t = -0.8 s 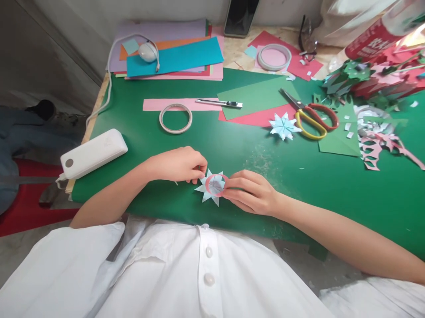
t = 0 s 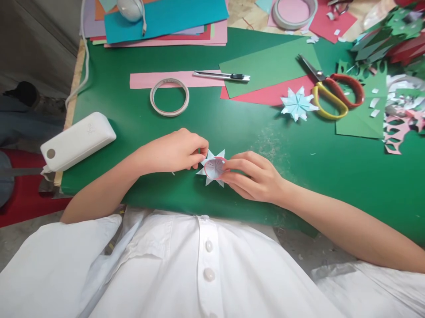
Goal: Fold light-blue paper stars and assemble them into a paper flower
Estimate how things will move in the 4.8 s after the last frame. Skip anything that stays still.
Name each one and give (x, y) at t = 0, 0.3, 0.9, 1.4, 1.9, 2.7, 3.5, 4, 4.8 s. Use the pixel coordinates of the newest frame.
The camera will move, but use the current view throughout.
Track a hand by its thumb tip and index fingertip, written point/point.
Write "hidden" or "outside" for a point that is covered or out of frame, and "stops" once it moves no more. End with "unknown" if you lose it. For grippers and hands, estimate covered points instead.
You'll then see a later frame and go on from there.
light-blue paper star: (212, 168) (212, 168) (212, 167) (213, 165) (212, 163) (215, 158) (241, 142) (233, 150) (234, 149)
pink paper ring: (215, 168) (215, 168) (215, 167) (216, 165) (216, 163) (219, 160) (247, 147) (242, 152) (243, 147)
left hand: (199, 159)/(198, 167) (199, 158)/(198, 167) (199, 159)/(198, 167) (201, 155)/(199, 162) (207, 153)/(199, 162) (211, 141)/(206, 146) (239, 138)/(232, 132) (240, 143)/(230, 141) (236, 156)/(222, 147)
right hand: (225, 173)/(223, 178) (224, 173)/(223, 177) (226, 173)/(224, 177) (228, 170)/(226, 174) (226, 170)/(223, 171) (222, 175)/(222, 167) (239, 161)/(246, 165) (237, 165)/(243, 162) (244, 154)/(244, 158)

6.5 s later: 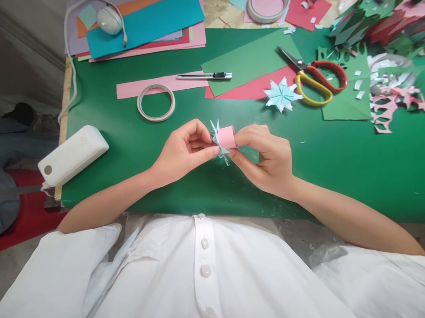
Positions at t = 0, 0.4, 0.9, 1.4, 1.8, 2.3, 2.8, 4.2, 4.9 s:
left hand: (229, 151)/(205, 144) (231, 155)/(207, 148) (228, 154)/(205, 147) (227, 154)/(208, 140) (224, 152)/(214, 139) (230, 156)/(213, 145) (231, 153)/(210, 144) (232, 163)/(215, 148) (229, 151)/(215, 149)
right hand: (227, 146)/(230, 153) (222, 151)/(230, 154) (224, 147)/(227, 148) (224, 153)/(235, 156) (228, 147)/(231, 149) (227, 147)/(228, 148) (224, 151)/(225, 151) (225, 155)/(230, 154) (232, 149)/(233, 150)

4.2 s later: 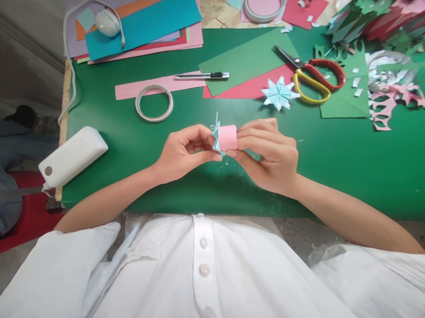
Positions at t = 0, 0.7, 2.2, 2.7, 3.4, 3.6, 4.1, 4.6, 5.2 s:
left hand: (229, 162)/(212, 148) (225, 150)/(213, 148) (230, 163)/(215, 152) (229, 163)/(214, 152) (226, 155)/(214, 149) (220, 150)/(214, 149) (226, 154)/(215, 153) stops
right hand: (222, 153)/(228, 153) (228, 147)/(230, 149) (223, 145)/(227, 151) (225, 145)/(225, 152) (236, 143)/(227, 149) (235, 147)/(226, 148) (228, 148)/(229, 151) stops

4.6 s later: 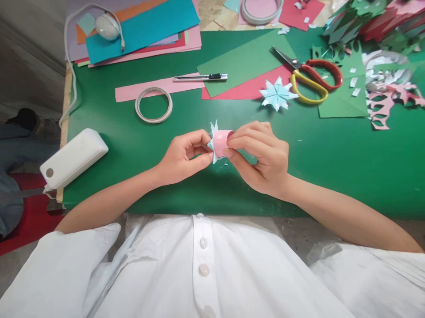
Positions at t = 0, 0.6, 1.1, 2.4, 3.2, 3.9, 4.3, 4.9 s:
left hand: (220, 156)/(213, 156) (223, 156)/(211, 156) (223, 153)/(211, 153) (226, 169)/(213, 156) (219, 154)/(212, 152) (223, 158)/(214, 156) (224, 154)/(209, 153) (221, 156)/(216, 153)

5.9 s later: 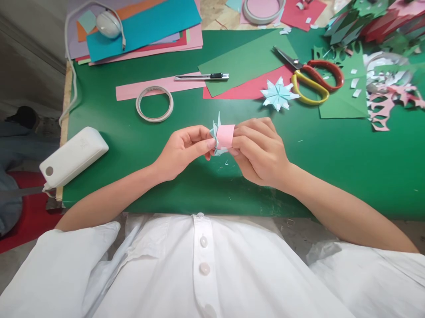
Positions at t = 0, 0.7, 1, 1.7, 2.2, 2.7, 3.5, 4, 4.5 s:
left hand: (223, 141)/(212, 148) (227, 150)/(214, 151) (226, 148)/(210, 151) (226, 160)/(212, 157) (225, 151)/(214, 152) (222, 155)/(216, 153) (219, 150)/(211, 152) (219, 145)/(209, 151) (220, 150)/(211, 155)

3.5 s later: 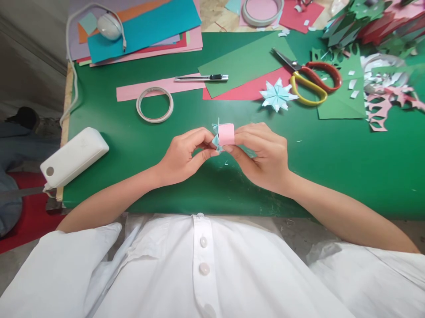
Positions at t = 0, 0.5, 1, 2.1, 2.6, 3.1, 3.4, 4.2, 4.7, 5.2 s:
light-blue paper star: (217, 139) (217, 140) (217, 143) (217, 143) (220, 143) (220, 145) (219, 145) (219, 146) (219, 147) (219, 144)
pink paper ring: (226, 134) (225, 139) (226, 140) (225, 139) (229, 139) (228, 140) (228, 141) (227, 142) (228, 144) (227, 140)
right hand: (223, 144)/(224, 149) (225, 148)/(226, 153) (224, 144)/(229, 152) (221, 148)/(225, 153) (221, 152)/(228, 155) (224, 149)/(230, 155) (226, 146)/(229, 154) (223, 149)/(229, 156) (221, 153)/(228, 156) (232, 144)/(225, 150)

